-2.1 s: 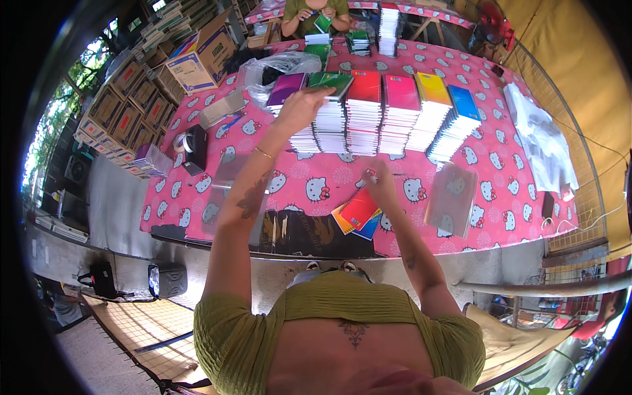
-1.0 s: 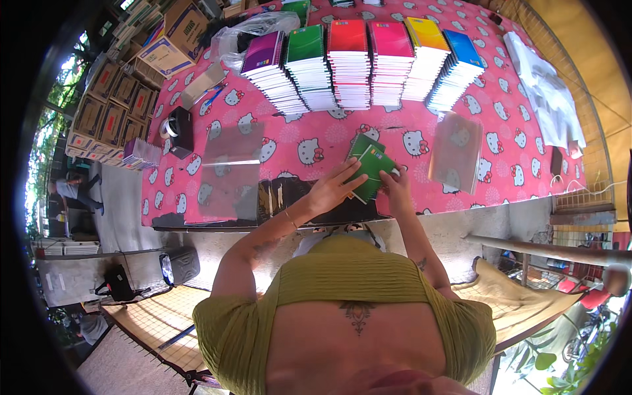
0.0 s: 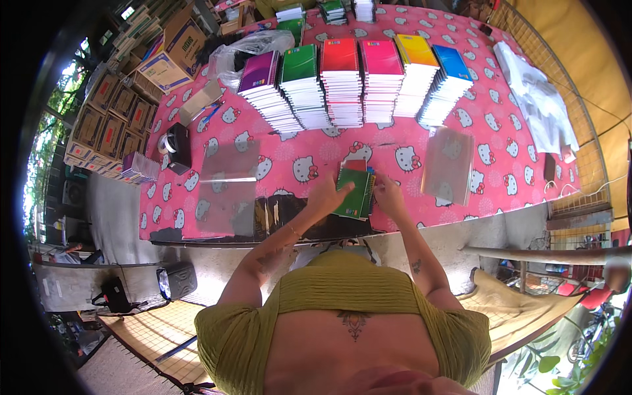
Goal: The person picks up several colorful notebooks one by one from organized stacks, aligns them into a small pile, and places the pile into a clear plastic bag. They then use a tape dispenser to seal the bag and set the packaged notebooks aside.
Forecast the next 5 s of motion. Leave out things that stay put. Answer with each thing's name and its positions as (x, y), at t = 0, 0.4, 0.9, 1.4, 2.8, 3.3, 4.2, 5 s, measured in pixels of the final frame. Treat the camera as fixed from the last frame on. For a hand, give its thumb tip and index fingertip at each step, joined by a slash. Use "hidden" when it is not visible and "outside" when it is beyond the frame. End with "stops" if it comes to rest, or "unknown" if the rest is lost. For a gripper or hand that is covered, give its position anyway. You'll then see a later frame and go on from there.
stack of colorful spiral notebooks: (354, 191) (352, 193) (352, 193) (352, 193) (351, 191) (350, 192) (321, 190) (321, 188)
red spiral notebook: (340, 55) (340, 53) (326, 79) (350, 195) hidden hidden hidden hidden
pink spiral notebook: (380, 57) (379, 57) (384, 135) (354, 166) hidden hidden hidden hidden
purple spiral notebook: (258, 71) (258, 71) (258, 71) (258, 71) (347, 189) (348, 191) hidden hidden
left hand: (349, 183)/(333, 169) (342, 72)/(344, 60) (312, 43)/(304, 50) (355, 149)/(346, 138) (359, 228)/(358, 208) (341, 192)/(345, 184) (318, 208)/(313, 168) (313, 205)/(313, 163)
right hand: (374, 187)/(380, 166) (393, 81)/(387, 64) (399, 164)/(393, 156) (399, 132)/(403, 114) (363, 182)/(377, 174) (345, 182)/(354, 177) (314, 207)/(340, 166) (309, 204)/(340, 167)

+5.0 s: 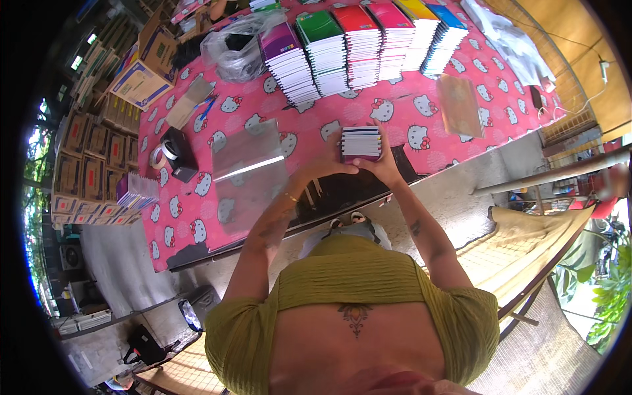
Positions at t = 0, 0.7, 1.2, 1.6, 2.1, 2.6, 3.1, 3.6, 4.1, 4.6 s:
stack of colorful spiral notebooks: (361, 144) (357, 147) (368, 150) (381, 137) (373, 146) (388, 147) (344, 194) (257, 168) (263, 160) (263, 164)
purple spiral notebook: hidden hidden (367, 158) (382, 146) hidden hidden hidden hidden hidden hidden
blue spiral notebook: hidden (361, 130) (355, 104) (363, 124) hidden hidden hidden (253, 167) (259, 159) (259, 161)
left hand: (354, 165)/(342, 125) (368, 124)/(364, 119) (329, 104)/(328, 102) (347, 148)/(340, 127) (374, 165)/(352, 129) (400, 165)/(385, 117) (335, 211)/(335, 178) (234, 173)/(250, 178) (255, 166)/(259, 175) (255, 169)/(255, 174)
right hand: (354, 163)/(375, 120) (351, 167)/(381, 125) (377, 148)/(373, 132) (384, 139)/(390, 117) (366, 165)/(378, 131) (372, 161)/(377, 136) (346, 162)/(326, 179) (271, 157)/(282, 146) (277, 145)/(283, 148) (279, 150)/(289, 152)

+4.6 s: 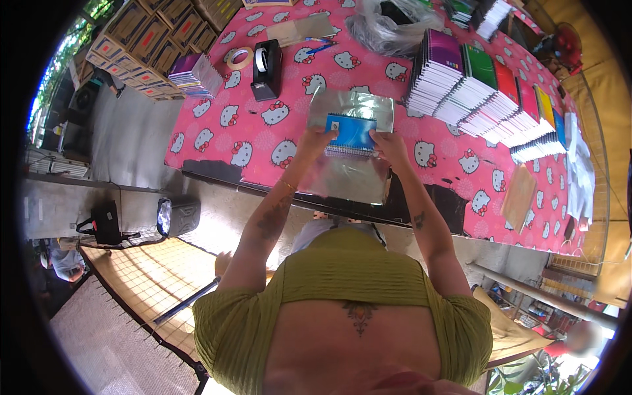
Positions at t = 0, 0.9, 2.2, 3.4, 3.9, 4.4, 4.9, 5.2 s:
clear plastic wrapping sheet: (348, 145) (344, 145) (341, 142) (342, 135) (347, 134) (347, 132) stops
left hand: (336, 133)/(330, 137) (321, 179)/(321, 174) (323, 127)/(324, 127) (348, 103)/(345, 100) (357, 104)/(356, 100) (349, 141)/(354, 135) (351, 137)/(354, 131) (351, 142)/(357, 132)
right hand: (370, 133)/(373, 138) (371, 183)/(368, 177) (389, 139)/(389, 136) (331, 168)/(330, 144) (337, 166)/(334, 143) (335, 166)/(336, 148) (349, 151)/(356, 128) (353, 148)/(362, 122)

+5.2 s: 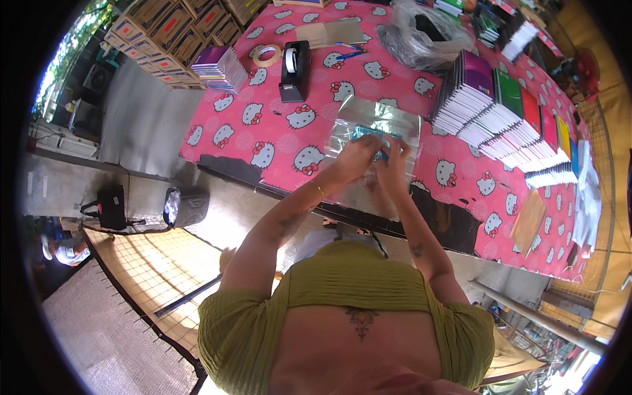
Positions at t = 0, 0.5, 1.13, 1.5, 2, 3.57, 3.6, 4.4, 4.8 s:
stack of colorful spiral notebooks: (377, 145) (379, 147) (376, 145) (374, 146) (378, 146) (376, 155) (378, 154) (375, 154) (376, 160)
clear plastic wrapping sheet: (375, 143) (377, 145) (373, 144) (371, 145) (376, 146) (371, 153) (373, 151) (370, 152) (375, 157)
left hand: (375, 155)/(382, 145) (361, 150)/(364, 140) (286, 87)/(284, 84) (283, 99)/(285, 102) (376, 142)/(365, 144) (288, 84)/(288, 82) (291, 86)/(291, 84) (360, 128)/(368, 122) (404, 140)/(408, 135)
right hand: (376, 161)/(388, 136) (378, 167)/(381, 150) (377, 166)/(382, 152) (376, 167)/(380, 153) (374, 167)/(380, 153) (385, 149)/(386, 136) (384, 148)/(385, 135) (377, 150)/(393, 125) (377, 172)/(377, 149)

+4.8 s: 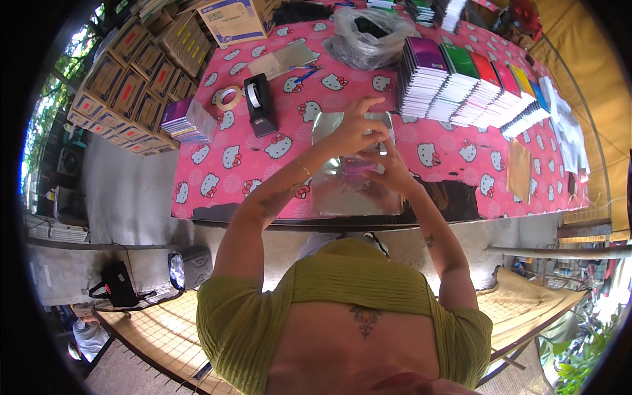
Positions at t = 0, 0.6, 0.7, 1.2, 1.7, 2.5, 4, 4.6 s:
left hand: (382, 136)/(383, 131) (347, 139)/(353, 128) (346, 135)/(353, 127) (366, 140)/(370, 138) (356, 144)/(361, 134) (359, 149)/(358, 143) (343, 135)/(338, 131) (359, 132)/(352, 123)
right hand: (366, 174)/(359, 153) (348, 159)/(348, 136) (347, 160)/(347, 136) (367, 176)/(362, 153) (365, 133)/(362, 123) (369, 156)/(369, 144) (369, 149)/(381, 136) (374, 145)/(384, 134)

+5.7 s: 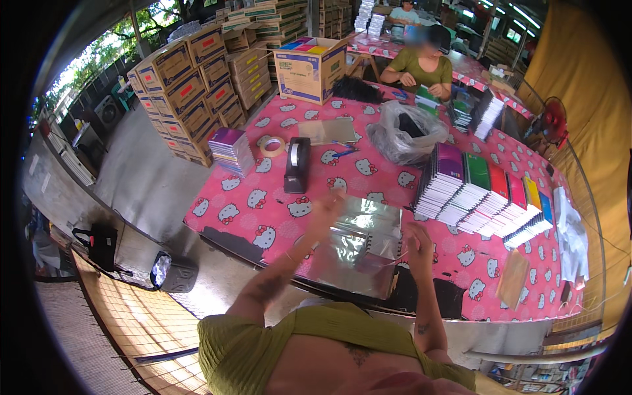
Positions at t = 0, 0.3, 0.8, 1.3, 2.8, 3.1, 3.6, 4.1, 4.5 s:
left hand: (341, 199)/(341, 191) (293, 172)/(291, 172) (302, 194)/(300, 191) (370, 233)/(376, 228) (375, 253)/(384, 238) (378, 249)/(382, 240) (391, 233)/(384, 228) (295, 175)/(294, 178) (282, 174)/(279, 175)
right hand: (403, 236)/(405, 226) (376, 251)/(380, 237) (366, 249)/(368, 236) (372, 250)/(379, 235) (387, 258)/(389, 239) (388, 254)/(393, 237) (390, 245)/(395, 234) stops

